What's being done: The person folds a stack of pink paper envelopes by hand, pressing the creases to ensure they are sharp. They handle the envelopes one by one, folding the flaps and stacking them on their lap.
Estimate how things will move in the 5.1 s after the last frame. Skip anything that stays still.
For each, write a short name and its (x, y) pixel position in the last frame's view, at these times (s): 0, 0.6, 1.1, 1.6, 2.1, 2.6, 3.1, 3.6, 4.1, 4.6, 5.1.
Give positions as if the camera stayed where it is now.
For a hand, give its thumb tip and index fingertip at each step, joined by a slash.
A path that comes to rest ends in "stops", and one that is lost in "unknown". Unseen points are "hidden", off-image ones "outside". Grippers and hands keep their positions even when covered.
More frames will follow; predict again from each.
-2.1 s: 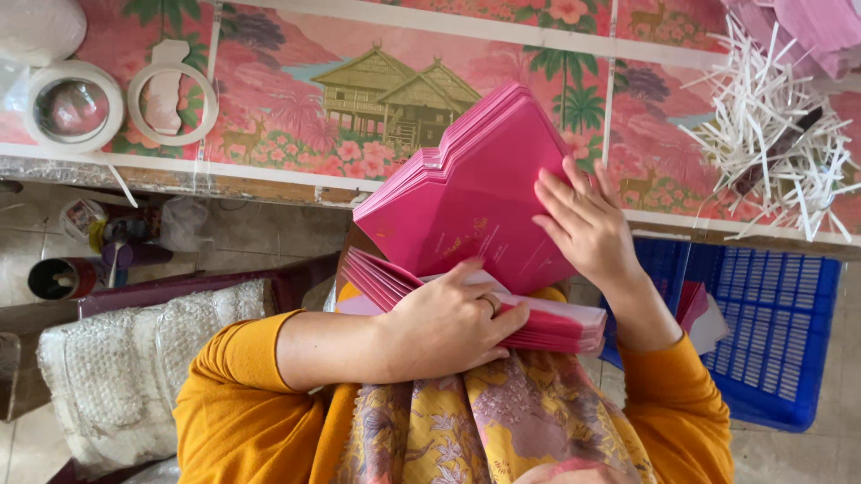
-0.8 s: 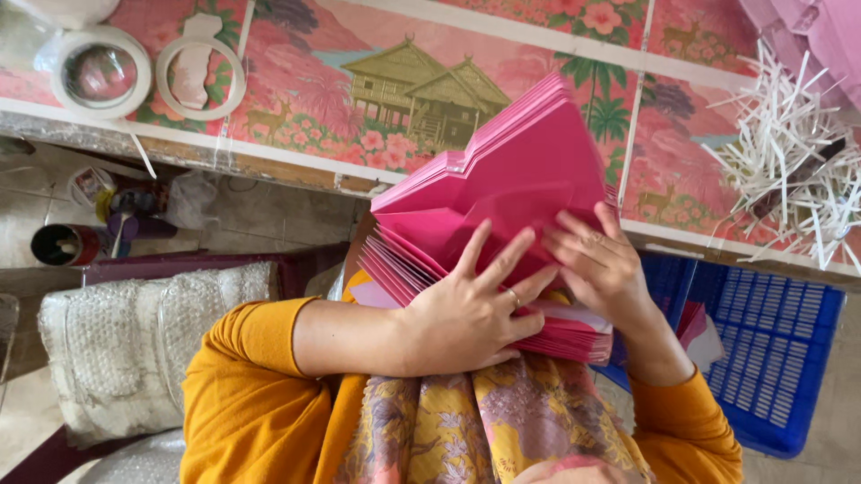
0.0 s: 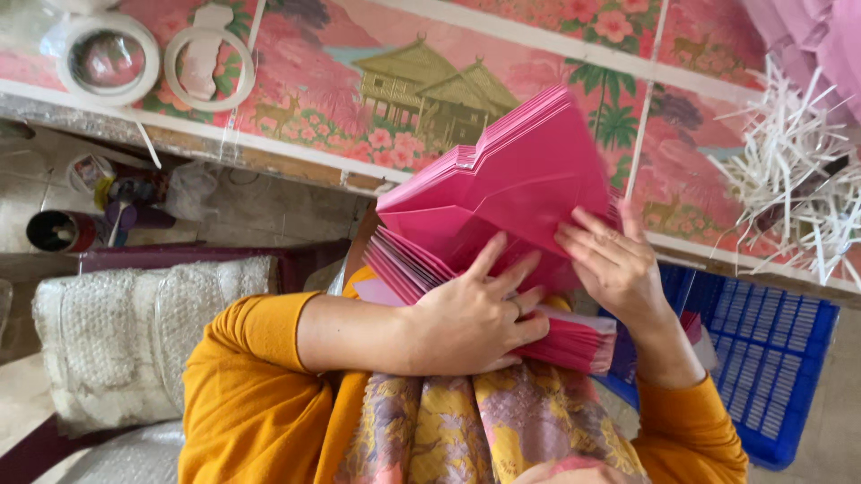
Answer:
stack of pink envelopes: (495, 226) (502, 239) (500, 234) (501, 238) stops
left hand: (513, 357)/(542, 318) (517, 367)/(566, 320) (541, 393)/(565, 322) (543, 369)/(574, 304) (540, 370)/(565, 314) (540, 369)/(554, 310) (541, 364)/(544, 313) (538, 363)/(540, 314) (539, 365)/(551, 317) (538, 367)/(549, 316) (541, 366)/(561, 307)
right hand: (565, 255)/(560, 238) (586, 262)/(580, 250) (575, 232)/(589, 195) (585, 241)/(584, 218) (564, 234)/(575, 201) (553, 243)/(550, 225) (557, 236)/(559, 221) (555, 240)/(557, 219) (550, 262)/(551, 250) (552, 255)/(550, 234) (585, 273)/(578, 248)

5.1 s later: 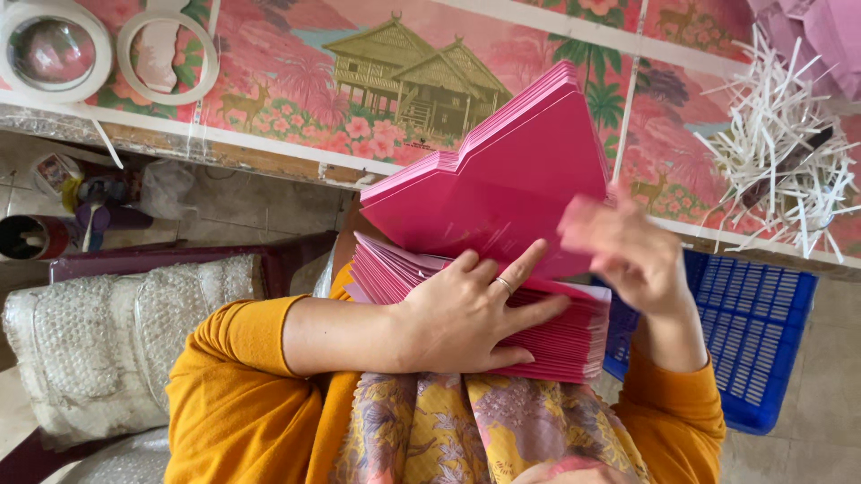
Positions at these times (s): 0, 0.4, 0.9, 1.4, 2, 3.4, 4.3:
left hand: (534, 356)/(551, 296) (532, 352)/(544, 295) (534, 353)/(550, 302) (530, 351)/(541, 295) (534, 354)/(523, 296) (534, 350)/(531, 286) (534, 359)/(539, 285)
right hand: (575, 260)/(567, 234) (548, 262)/(541, 245) (556, 265)/(553, 248) (546, 253)/(548, 250) (536, 210)/(556, 159) (546, 218)/(539, 201) (542, 211)/(545, 192)

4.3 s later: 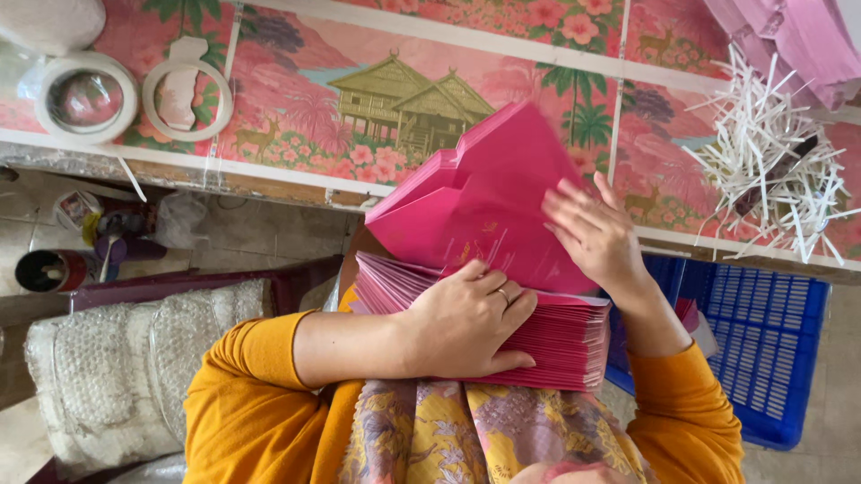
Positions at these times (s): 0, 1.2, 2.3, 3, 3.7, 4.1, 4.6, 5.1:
left hand: (533, 368)/(534, 296) (534, 369)/(545, 298) (531, 362)/(536, 298) (537, 355)/(554, 297) (535, 351)/(532, 296) (534, 352)/(532, 290) (532, 358)/(539, 288) (535, 357)/(549, 286)
right hand: (535, 227)/(537, 209) (555, 229)/(553, 197) (538, 229)/(540, 213) (555, 235)/(550, 207) (539, 247)/(537, 240) (539, 242)/(538, 226) (546, 255)/(542, 250) (561, 248)/(554, 231)

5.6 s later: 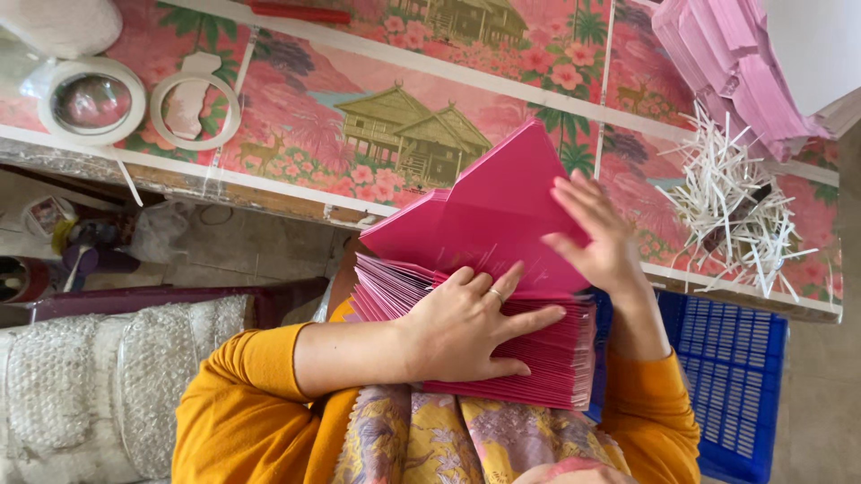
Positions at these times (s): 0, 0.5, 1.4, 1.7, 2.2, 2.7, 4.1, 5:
stack of pink envelopes: (479, 263) (475, 268) (472, 270) (473, 274) (474, 277) (483, 267) (483, 277) (479, 299)
left hand: (523, 373)/(540, 299) (527, 370)/(540, 300) (525, 367)/(522, 297) (526, 367)/(538, 293) (525, 368)/(524, 296) (530, 353)/(523, 296) (537, 347)/(531, 279) (533, 343)/(534, 273)
right hand: (547, 234)/(545, 210) (526, 241)/(530, 203) (521, 252)/(525, 239) (526, 241)/(534, 208) (532, 239)/(532, 234) (546, 273)/(539, 266) (567, 198)/(575, 173) (542, 229)/(525, 225)

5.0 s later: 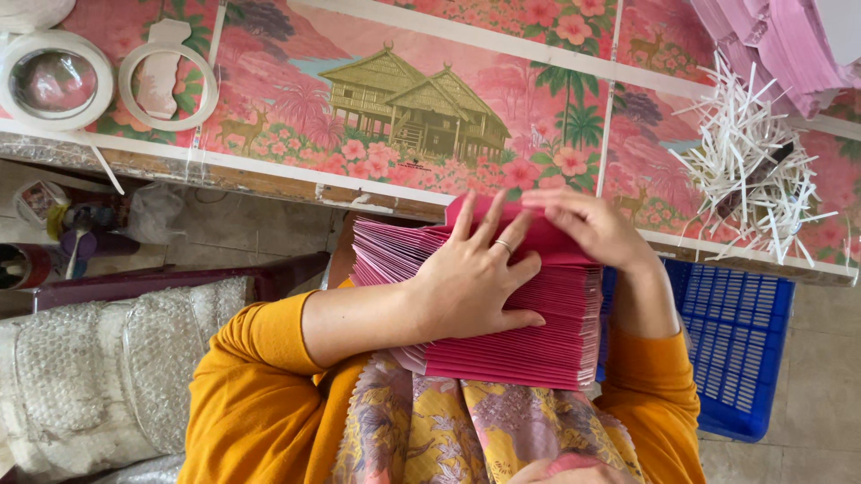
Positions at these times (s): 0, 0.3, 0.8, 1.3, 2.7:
stack of pink envelopes: (482, 282) (486, 287) (490, 260) (483, 258) (625, 129)
left hand: (539, 327)/(539, 255) (550, 296)/(525, 205) (552, 362)/(579, 245) (531, 276)/(517, 178) (442, 5)/outside
right hand: (546, 206)/(528, 202) (631, 254)/(652, 184) (542, 239)/(542, 202) (558, 228)/(537, 195) (698, 192)/(758, 128)

